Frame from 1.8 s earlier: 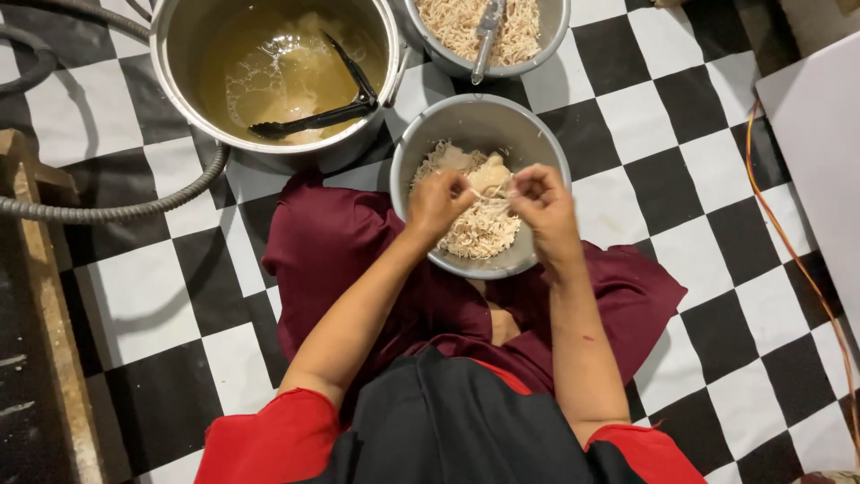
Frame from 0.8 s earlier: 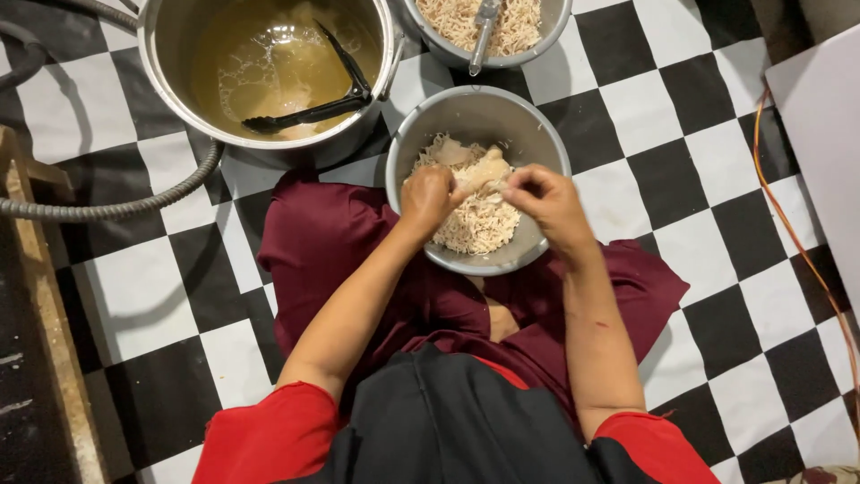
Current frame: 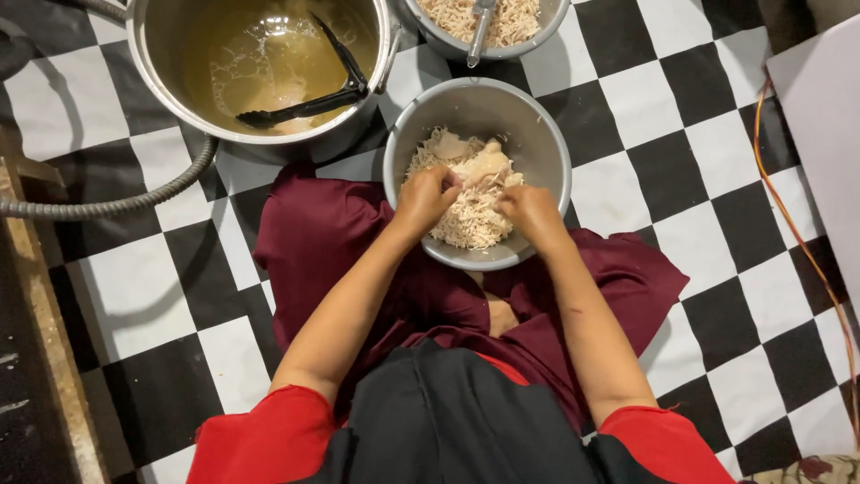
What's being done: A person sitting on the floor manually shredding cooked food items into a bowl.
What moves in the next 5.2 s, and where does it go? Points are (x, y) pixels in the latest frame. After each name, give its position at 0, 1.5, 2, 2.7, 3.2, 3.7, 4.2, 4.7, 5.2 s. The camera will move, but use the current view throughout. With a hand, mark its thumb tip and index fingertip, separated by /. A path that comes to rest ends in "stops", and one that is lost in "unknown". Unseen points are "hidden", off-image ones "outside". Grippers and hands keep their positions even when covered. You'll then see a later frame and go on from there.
small piece of cooked chicken: (454, 184) (490, 190) (489, 189) (494, 196) (494, 193) (492, 192) (499, 194) (501, 187) (503, 182)
left hand: (461, 192)/(458, 186) (490, 202)/(490, 185) (485, 191)/(476, 159) (494, 205)/(486, 195) (495, 199)/(492, 185) (488, 197)/(490, 188) (491, 199)/(488, 165) (487, 190)/(483, 163) (503, 192)/(496, 186)
right hand: (494, 207)/(498, 203) (498, 192)/(496, 178) (496, 199)/(497, 170) (499, 200)/(501, 174) (502, 197)/(504, 182) (497, 199)/(501, 186) (489, 201)/(494, 181) (514, 190)/(516, 175) (500, 188)/(497, 170)

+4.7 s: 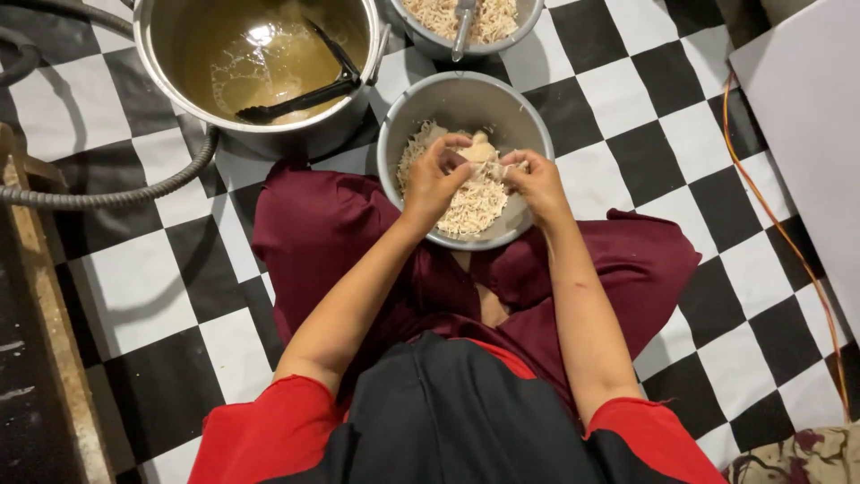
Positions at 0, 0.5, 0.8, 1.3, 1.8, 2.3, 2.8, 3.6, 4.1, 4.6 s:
small piece of cooked chicken: (489, 168) (490, 161) (491, 151) (514, 152) (505, 153) hidden hidden hidden hidden hidden
chunk of cooked chicken: hidden hidden hidden hidden hidden (470, 152) (458, 133) (469, 150) (479, 157) (463, 159)
left hand: (475, 169)/(471, 143) (490, 170)/(484, 166) (488, 159)/(480, 158) (468, 151)/(458, 152) (445, 167)/(438, 160) (424, 171)/(428, 172) (458, 145)/(452, 141) (471, 168)/(468, 148) (459, 163)/(463, 152) (469, 158)/(467, 150)
right hand: (502, 172)/(502, 158) (488, 167)/(484, 151) (497, 160)/(492, 137) (507, 153)/(515, 138) (517, 158)/(512, 136) (472, 168)/(468, 166) (457, 140)/(463, 124) (481, 155)/(482, 140) (493, 165)/(499, 146) (501, 166)/(502, 151)

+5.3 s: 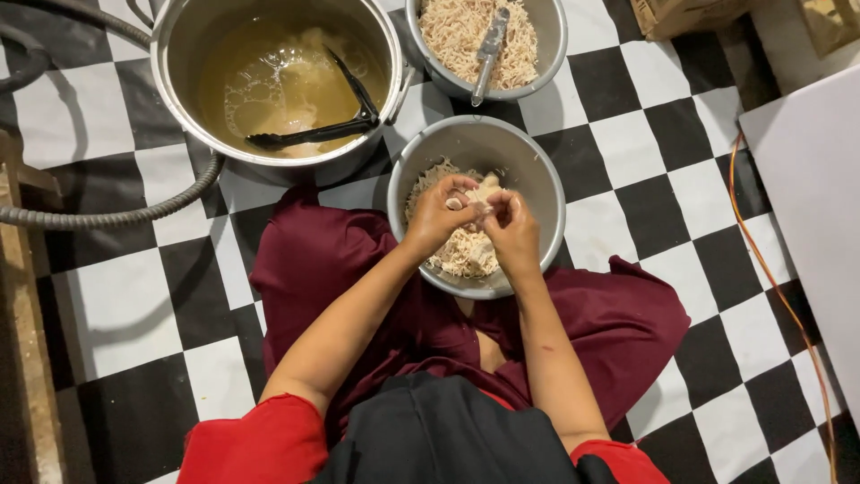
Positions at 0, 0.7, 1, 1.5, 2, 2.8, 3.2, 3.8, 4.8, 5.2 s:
left hand: (480, 213)/(476, 184) (480, 214)/(474, 171) (478, 217)/(477, 172) (481, 212)/(485, 177) (476, 213)/(484, 186) (479, 214)/(483, 186) (478, 213)/(484, 184) (476, 214)/(482, 182) (482, 218)/(483, 206) (482, 211)/(482, 200)
right hand: (485, 216)/(488, 201) (497, 213)/(494, 209) (485, 211)/(496, 197) (484, 214)/(494, 199) (478, 216)/(489, 203) (490, 216)/(487, 215) (487, 219)/(491, 198) (498, 215)/(491, 209) (491, 215)/(490, 202) (508, 213)/(500, 201)

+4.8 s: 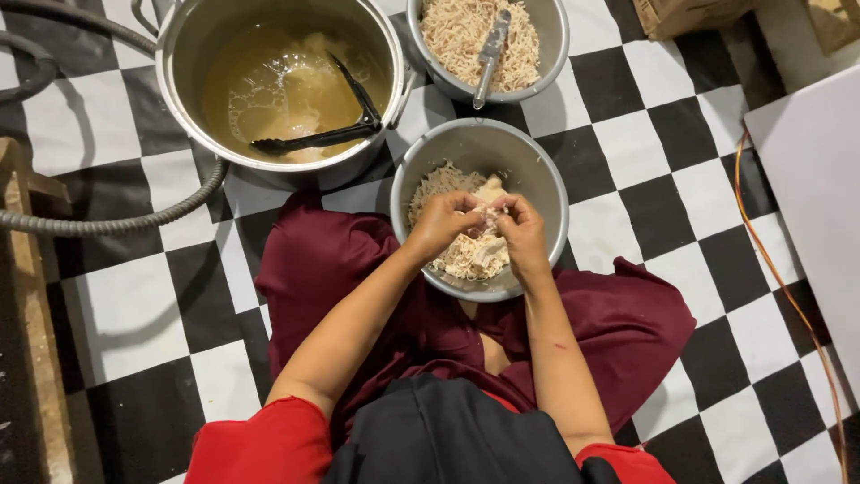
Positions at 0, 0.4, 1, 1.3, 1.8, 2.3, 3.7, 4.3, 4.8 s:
chunk of cooked chicken: (488, 214) (489, 212) (487, 216) (486, 217) (486, 219) (484, 212) (460, 219) (477, 202) (480, 199)
left hand: (484, 221)/(484, 208) (484, 214)/(483, 203) (483, 215)/(487, 208) (484, 219)/(482, 208) (486, 219)/(483, 205) (478, 212)/(475, 202) (462, 177)/(461, 174) (469, 193)/(467, 181) (484, 202)/(476, 183)
right hand: (493, 218)/(492, 204) (510, 215)/(502, 203) (498, 215)/(493, 209) (487, 223)/(489, 209) (491, 220)/(489, 207) (495, 215)/(495, 206) (465, 222)/(463, 208) (497, 207)/(504, 188) (478, 214)/(485, 204)

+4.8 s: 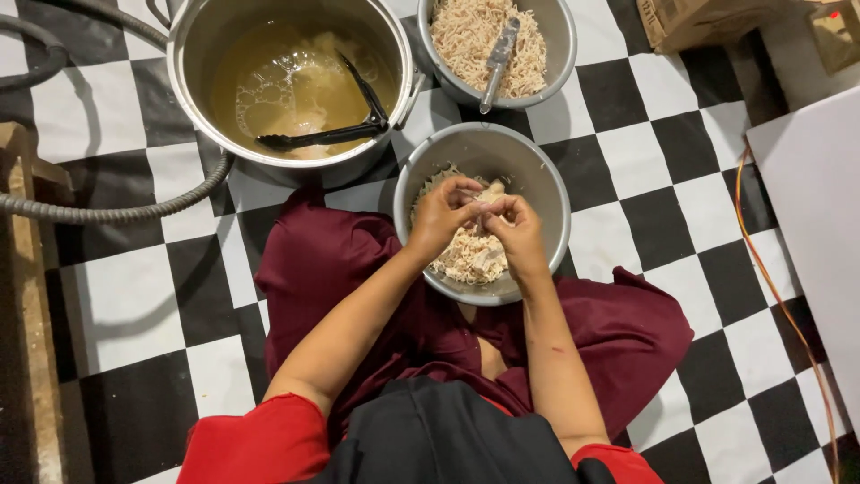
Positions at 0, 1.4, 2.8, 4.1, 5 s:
left hand: (488, 205)/(480, 186) (482, 210)/(475, 202) (490, 223)/(489, 210) (484, 224)/(484, 205) (483, 194)/(481, 161)
right hand: (480, 217)/(488, 208) (503, 210)/(505, 209) (499, 213)/(505, 204) (490, 218)/(491, 208) (487, 196)/(493, 183)

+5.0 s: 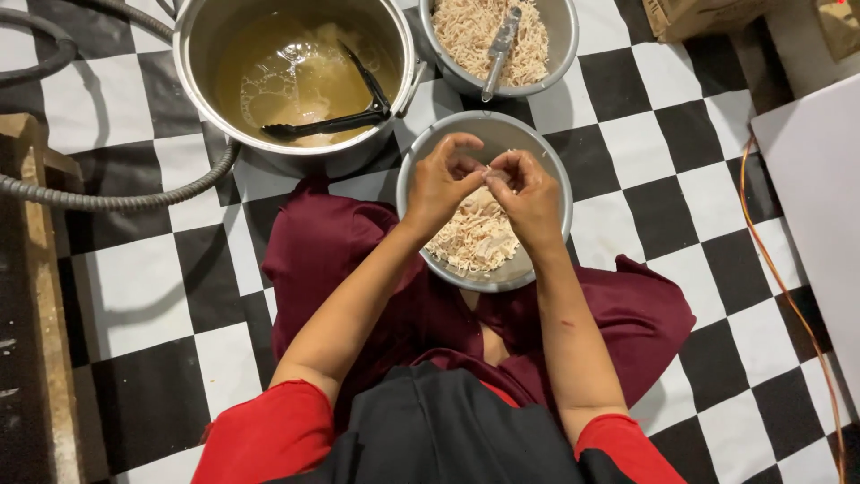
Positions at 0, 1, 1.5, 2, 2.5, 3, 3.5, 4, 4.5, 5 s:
chunk of cooked chicken: (485, 172) (481, 203) hidden hidden hidden hidden hidden hidden hidden hidden
small strip of cooked chicken: hidden hidden hidden hidden hidden (488, 213) (497, 217) (483, 217) (520, 225) (517, 223)
left hand: (484, 177)/(481, 143) (477, 222)/(476, 210) (463, 188)/(464, 169) (444, 190)/(447, 190) (466, 220)/(462, 224) (491, 229)/(500, 198) (497, 229)/(496, 215) (484, 230)/(478, 216) (455, 234)/(452, 239) (445, 189)/(440, 188)
right hand: (488, 179)/(494, 165) (512, 204)/(497, 196) (516, 219)/(510, 206) (516, 223)/(510, 206) (498, 227)/(501, 225) (489, 228)/(493, 206) (501, 225)/(504, 208) (523, 217)/(527, 214) (511, 242)/(525, 239) (511, 230)/(518, 223)

